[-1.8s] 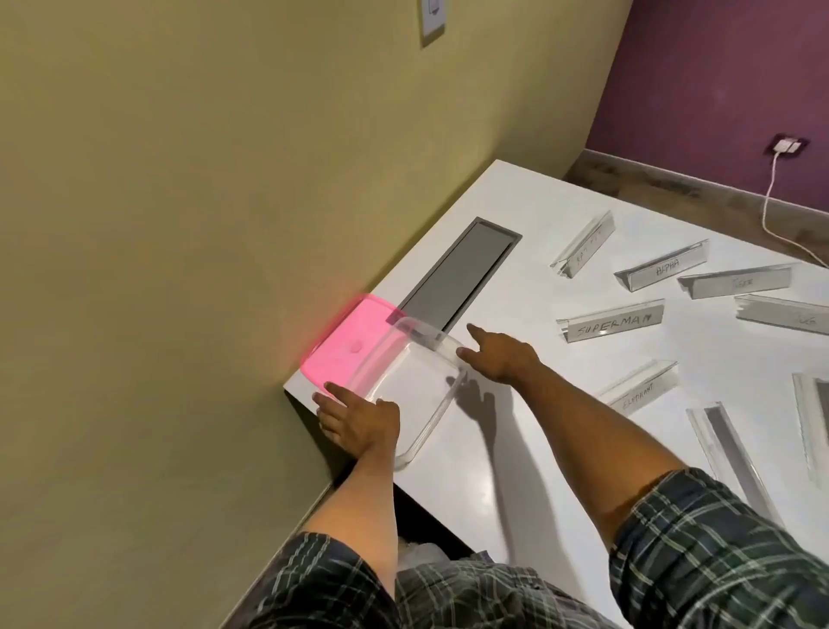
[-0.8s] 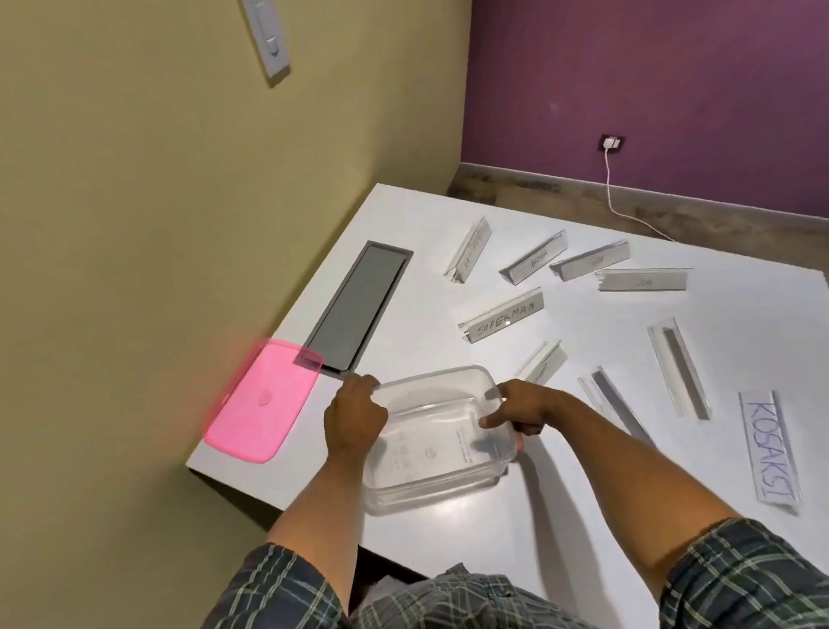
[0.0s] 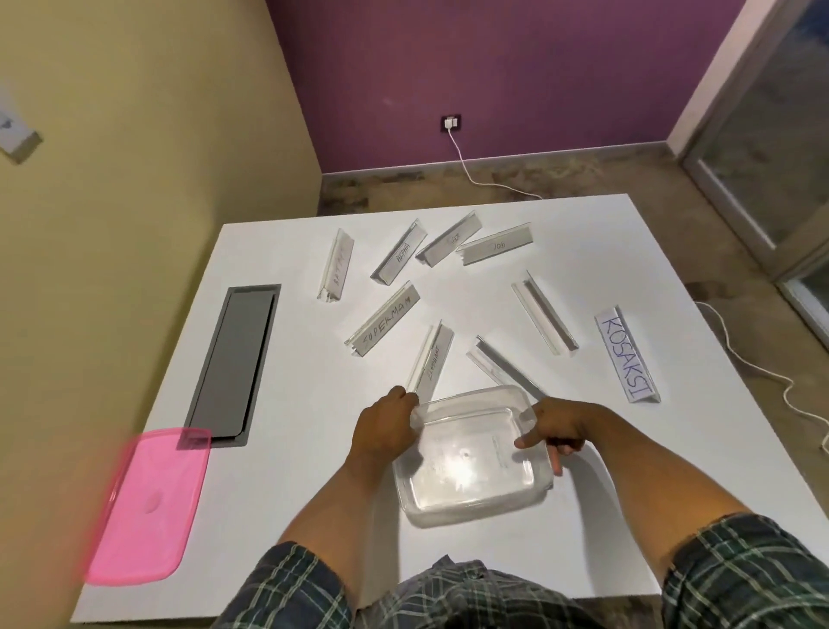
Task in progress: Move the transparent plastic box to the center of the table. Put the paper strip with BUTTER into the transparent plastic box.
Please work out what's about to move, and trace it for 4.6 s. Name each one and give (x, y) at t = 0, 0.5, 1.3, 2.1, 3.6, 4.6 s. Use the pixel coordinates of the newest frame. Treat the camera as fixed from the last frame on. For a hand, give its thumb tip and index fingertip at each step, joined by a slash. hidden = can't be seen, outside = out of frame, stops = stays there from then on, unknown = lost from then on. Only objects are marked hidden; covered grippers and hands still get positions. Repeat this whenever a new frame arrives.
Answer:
BUTTER name strip: (506, 370) (506, 370) (506, 370) (520, 384) (447, 385) (482, 435)
left hand: (404, 424)/(414, 407) (424, 413)/(435, 402) (479, 360)/(475, 353) (492, 345)/(477, 340) (448, 388)/(451, 372) (442, 438)/(446, 415)
right hand: (522, 451)/(537, 443) (539, 460)/(556, 463) (565, 392)/(576, 405) (551, 397)/(567, 400) (494, 364)/(511, 325) (521, 448)/(520, 429)

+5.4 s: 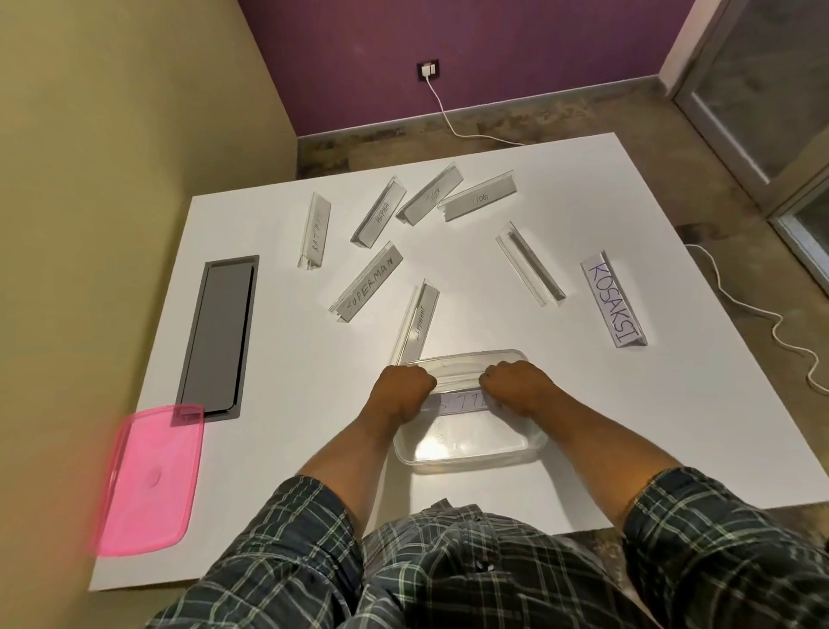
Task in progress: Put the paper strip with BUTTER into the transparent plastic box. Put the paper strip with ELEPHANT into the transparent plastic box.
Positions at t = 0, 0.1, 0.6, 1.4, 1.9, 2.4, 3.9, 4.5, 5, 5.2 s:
ELEPHANT name strip: (416, 323) (416, 323) (416, 323) (415, 320) (414, 319) (432, 307) (468, 429) (467, 437) (466, 444) (466, 444)
left hand: (412, 390)/(415, 391) (409, 391)/(417, 390) (419, 341)/(410, 355) (398, 360)/(388, 353) (390, 347)/(385, 339) (391, 321)/(388, 310) (428, 440)/(432, 420) (426, 444)/(426, 419) (442, 392)/(427, 401) (410, 331)/(396, 346)
right hand: (501, 389)/(499, 386) (505, 394)/(505, 391) (466, 355)/(481, 358) (442, 302)/(435, 273) (440, 303)/(431, 278) (471, 308)/(469, 276) (511, 440)/(503, 402) (515, 430)/(508, 421) (462, 388)/(477, 379) (442, 323)/(451, 323)

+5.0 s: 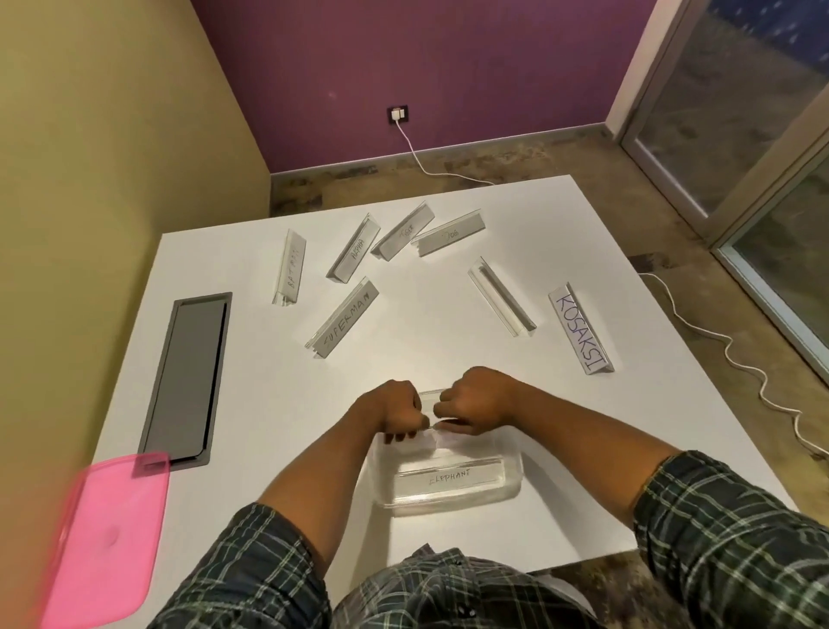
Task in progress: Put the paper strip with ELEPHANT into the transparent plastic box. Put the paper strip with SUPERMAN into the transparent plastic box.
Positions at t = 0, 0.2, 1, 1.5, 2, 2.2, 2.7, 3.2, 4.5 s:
SUPERMAN name strip: (343, 318) (343, 318) (342, 317) (342, 320) (354, 343) (371, 355) (434, 395) (446, 455) (444, 480)
left hand: (422, 428)/(408, 437) (389, 367)/(375, 383) (329, 348)/(302, 333) (311, 350)/(314, 343) (308, 363)/(311, 349) (318, 375)/(320, 365) (371, 419)/(370, 420) (390, 464)/(380, 458) (477, 362)/(481, 370)
right hand: (442, 422)/(457, 413) (421, 358)/(430, 357) (366, 315)/(369, 281) (361, 303)/(365, 272) (382, 336)/(379, 297) (409, 347)/(402, 316) (481, 400)/(476, 365) (496, 457)/(488, 422) (556, 355)/(558, 353)

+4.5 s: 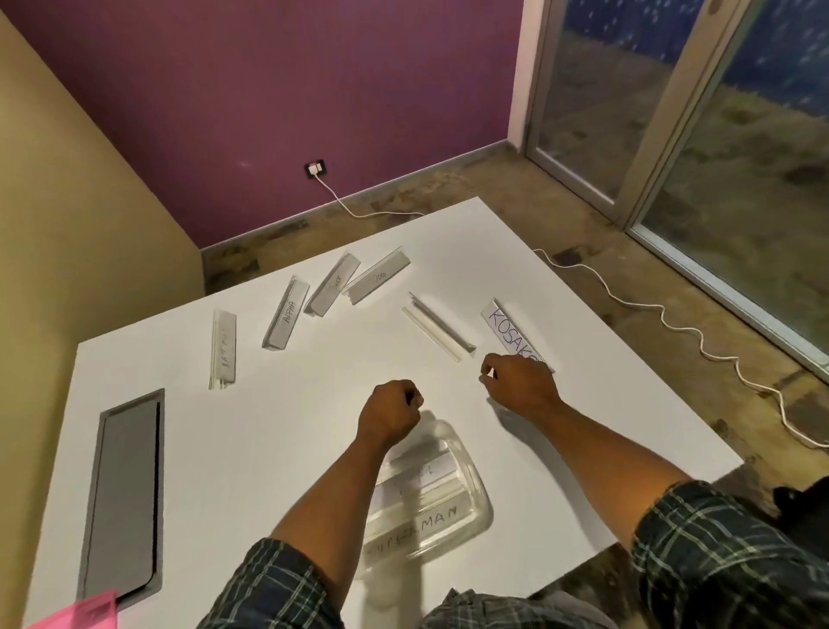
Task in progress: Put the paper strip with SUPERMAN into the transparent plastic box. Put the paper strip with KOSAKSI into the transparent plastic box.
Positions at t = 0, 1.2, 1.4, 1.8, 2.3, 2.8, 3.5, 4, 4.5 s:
KOSAKSI / ZEBRA name strip: (516, 336) (513, 339) (512, 334) (509, 367) (472, 405) (393, 474) (400, 480) (407, 484) (414, 481)
left hand: (416, 403)/(421, 409) (545, 369)/(529, 350) (547, 350)/(525, 345) (529, 364)/(511, 364) (457, 404)/(470, 386) (359, 477)/(385, 462) (354, 496)/(360, 480) (353, 492)/(356, 489) (414, 389)/(414, 396)
right hand: (489, 375)/(491, 373) (551, 366)/(544, 345) (550, 364)/(541, 344) (547, 388)/(536, 371) (496, 400)/(489, 347) (429, 482)/(418, 439) (435, 475)/(420, 451) (438, 464)/(432, 461) (434, 373)/(436, 375)

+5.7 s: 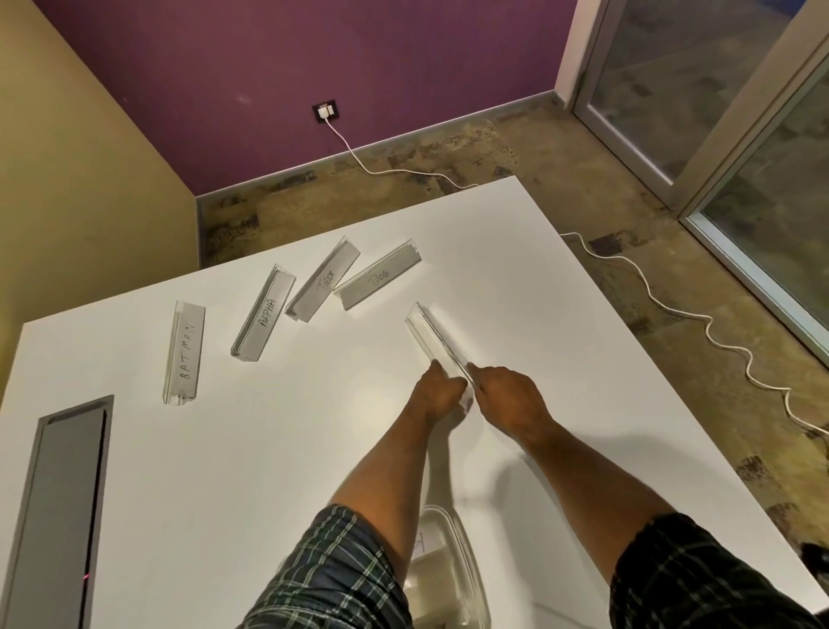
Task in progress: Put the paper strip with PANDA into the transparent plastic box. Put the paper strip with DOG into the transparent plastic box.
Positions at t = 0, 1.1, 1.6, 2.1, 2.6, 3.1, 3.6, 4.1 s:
PANDA name strip: (439, 350) (371, 513) (359, 598) (373, 589) (379, 580) stops
left hand: (466, 381)/(452, 378) (322, 531)/(345, 531) (314, 622)/(349, 588) (312, 627)/(336, 570) (293, 585)/(308, 577) (340, 468)/(327, 473) (329, 355)/(315, 321) (353, 318)/(327, 277)
right hand: (483, 384)/(470, 363) (413, 541)/(393, 466) (403, 616)/(387, 553) (412, 568)/(409, 549) (440, 549)/(436, 547) (383, 422)/(386, 406) (392, 320)/(403, 281) (390, 272)/(414, 236)

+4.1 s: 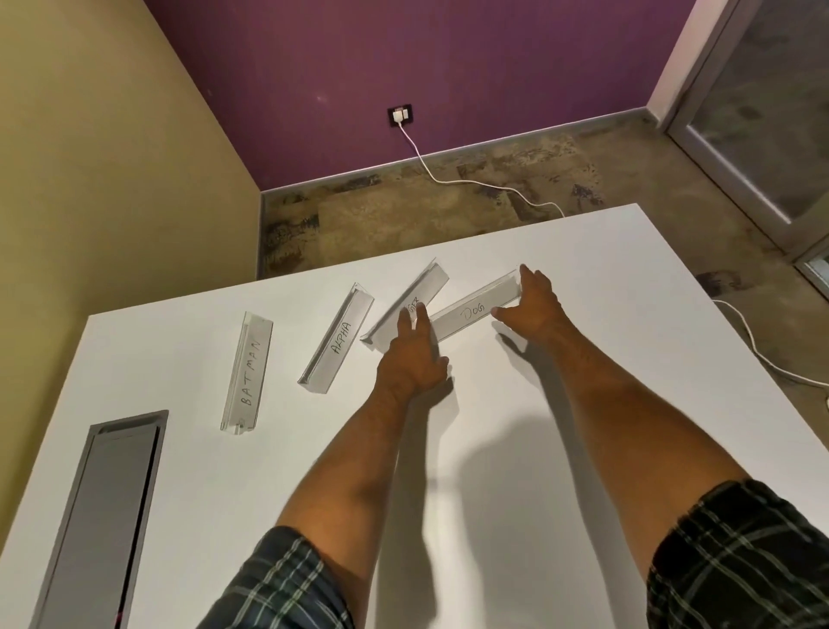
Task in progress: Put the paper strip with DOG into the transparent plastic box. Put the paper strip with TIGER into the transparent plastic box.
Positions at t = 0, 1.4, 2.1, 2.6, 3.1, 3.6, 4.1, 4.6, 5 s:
DOG name strip: (474, 307) (483, 433) outside outside outside outside outside outside hidden
left hand: (446, 361)/(419, 308) (406, 435)/(405, 420) outside outside outside outside outside (378, 487)/(359, 449) (392, 404)/(351, 353)
right hand: (493, 309)/(523, 268) (537, 485)/(542, 427) outside outside outside outside outside (479, 467)/(476, 401) (456, 365)/(468, 312)

